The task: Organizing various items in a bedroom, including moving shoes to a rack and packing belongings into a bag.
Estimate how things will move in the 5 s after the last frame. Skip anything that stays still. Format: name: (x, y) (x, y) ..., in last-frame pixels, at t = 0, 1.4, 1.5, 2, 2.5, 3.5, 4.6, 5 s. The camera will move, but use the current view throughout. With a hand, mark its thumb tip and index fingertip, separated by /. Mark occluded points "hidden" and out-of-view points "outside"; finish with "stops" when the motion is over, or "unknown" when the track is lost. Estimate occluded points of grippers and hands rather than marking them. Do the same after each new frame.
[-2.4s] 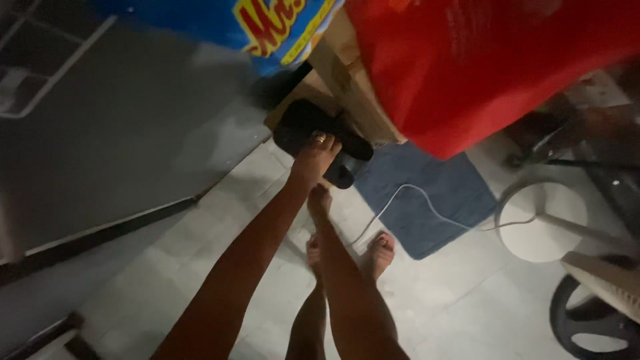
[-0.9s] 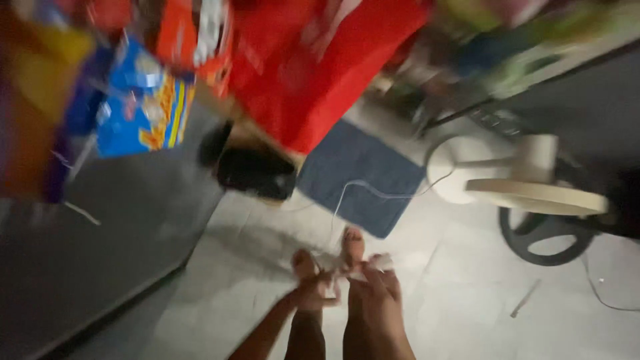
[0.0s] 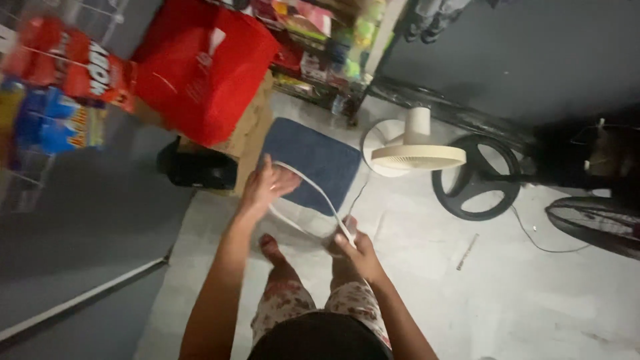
white power cord: (312, 188) (462, 92) (465, 102) (456, 94) (451, 103) (405, 132) (407, 132) (417, 126)
left hand: (264, 157)/(283, 169) (433, 110)/(430, 103) (444, 114)/(445, 98) (462, 97)/(457, 103) (426, 126)/(421, 137) (405, 136)/(405, 146) (405, 153)/(402, 153) (403, 143)/(402, 135)
right hand: (339, 236)/(336, 239) (503, 64)/(507, 73) (496, 74)/(502, 81) (486, 84)/(468, 88) (482, 103)/(479, 109) (426, 132)/(426, 130) (438, 138)/(436, 136) (437, 123)/(433, 119)

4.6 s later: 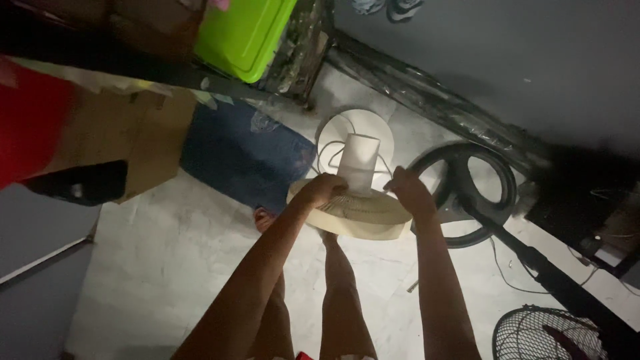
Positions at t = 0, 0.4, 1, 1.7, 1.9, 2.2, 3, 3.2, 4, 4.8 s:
white power cord: (350, 168) (365, 164) (350, 161) (354, 166) (357, 163) (351, 175) (366, 185) (360, 177) (364, 162) (356, 176)
left hand: (345, 194)/(342, 191) (341, 183)/(343, 170) (330, 173)/(331, 167) (337, 147)/(330, 146) (333, 147)/(328, 149) (327, 168)/(323, 160) (337, 215)/(332, 211) (345, 205)/(343, 196) (342, 195)/(338, 191) (341, 178)/(337, 186)
right hand: (387, 190)/(385, 187) (391, 168)/(389, 158) (358, 179)/(349, 153) (439, 157)/(430, 157) (413, 164)/(409, 153) (382, 168)/(382, 166) (385, 194)/(386, 174) (359, 229)/(360, 205) (400, 130)/(397, 122) (385, 154)/(382, 152)

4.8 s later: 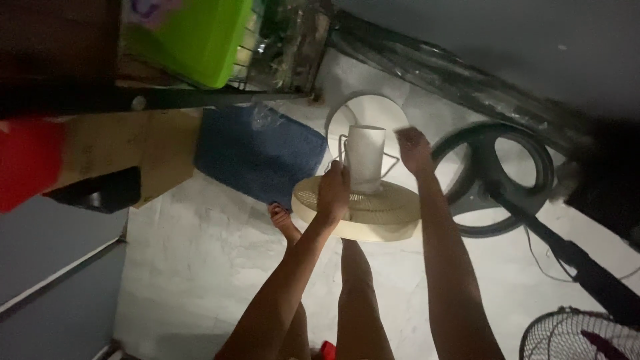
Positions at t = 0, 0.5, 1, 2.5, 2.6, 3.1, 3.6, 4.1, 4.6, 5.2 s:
white electric fan: (362, 184) (362, 184) (362, 184) (326, 187) (327, 198) (261, 336) outside outside outside outside
white power cord: (366, 165) (373, 163) (364, 177) (356, 148) (356, 159) (329, 234) (313, 294) (228, 301) (172, 306) (155, 300)
left hand: (348, 168)/(345, 177) (370, 194)/(374, 178) (337, 185)/(334, 164) (258, 279)/(254, 272) (258, 282)/(254, 274) (239, 295)/(235, 286) (151, 303)/(147, 295) (104, 244)/(101, 234) (104, 219)/(99, 205) (135, 272)/(146, 264)
right hand: (397, 140)/(394, 137) (397, 139)/(395, 129) (390, 156)/(389, 155) (365, 153)/(364, 146) (364, 163)/(366, 162) (335, 247)/(349, 233) (319, 311)/(325, 287) (234, 321)/(252, 301) (168, 329)/(196, 310) (122, 342)/(161, 318)

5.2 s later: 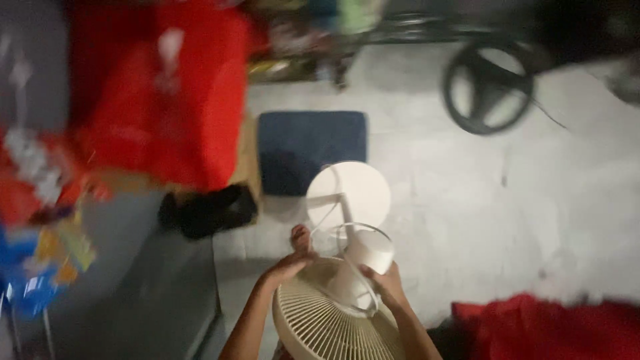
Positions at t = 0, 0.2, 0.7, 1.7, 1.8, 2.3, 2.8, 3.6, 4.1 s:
white electric fan: (346, 280) (365, 292) (490, 297) outside outside outside outside outside outside
white power cord: (348, 254) (362, 269) (494, 271) outside outside outside outside outside outside
left hand: (312, 253)/(310, 252) (311, 271)/(317, 279) (425, 267)/(424, 278) outside outside outside outside outside outside
right hand: (362, 269)/(365, 257) (389, 287)/(391, 265) (547, 293)/(524, 276) outside outside outside outside outside outside

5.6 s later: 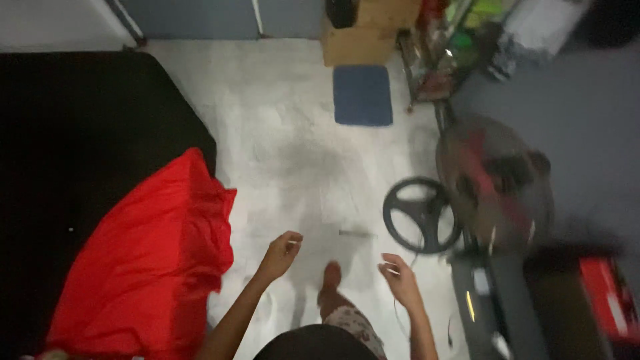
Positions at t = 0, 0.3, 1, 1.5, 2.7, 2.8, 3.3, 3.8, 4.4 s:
black portable speaker: (341, 12) (341, 12) (341, 12) (341, 12) (337, 18) outside (323, 5) (319, 58) (349, 193)
left hand: (300, 245)/(301, 240) (290, 182)/(291, 177) (285, 31)/(288, 31) outside outside outside (319, 20)/(328, 21) (319, 78)/(325, 79) (343, 205)/(346, 212)
right hand: (382, 271)/(385, 262) (341, 175)/(341, 170) (326, 55)/(328, 55) (331, 18)/(334, 17) (333, 32)/(342, 34) (328, 26)/(336, 29) (312, 23)/(319, 30) (305, 80)/(309, 87) (321, 208)/(326, 221)

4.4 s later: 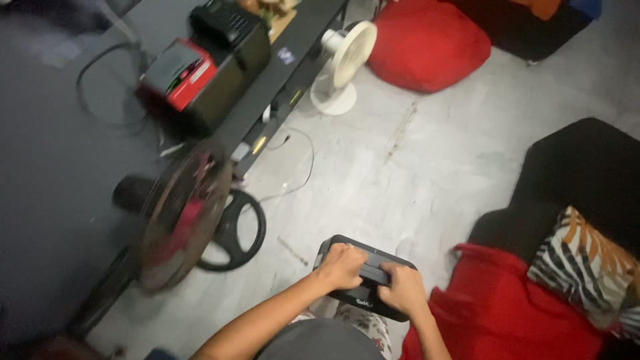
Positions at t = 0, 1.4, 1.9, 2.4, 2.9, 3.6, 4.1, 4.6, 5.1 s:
black portable speaker: (368, 276) outside outside (317, 14) (313, 4) (315, 5) (315, 5) (315, 5) hidden
left hand: (356, 275)/(358, 266) outside (335, 3)/(331, 3) (314, 23)/(312, 21) (312, 18)/(305, 11) outside outside outside outside
right hand: (383, 287)/(382, 271) outside outside outside outside outside outside outside outside

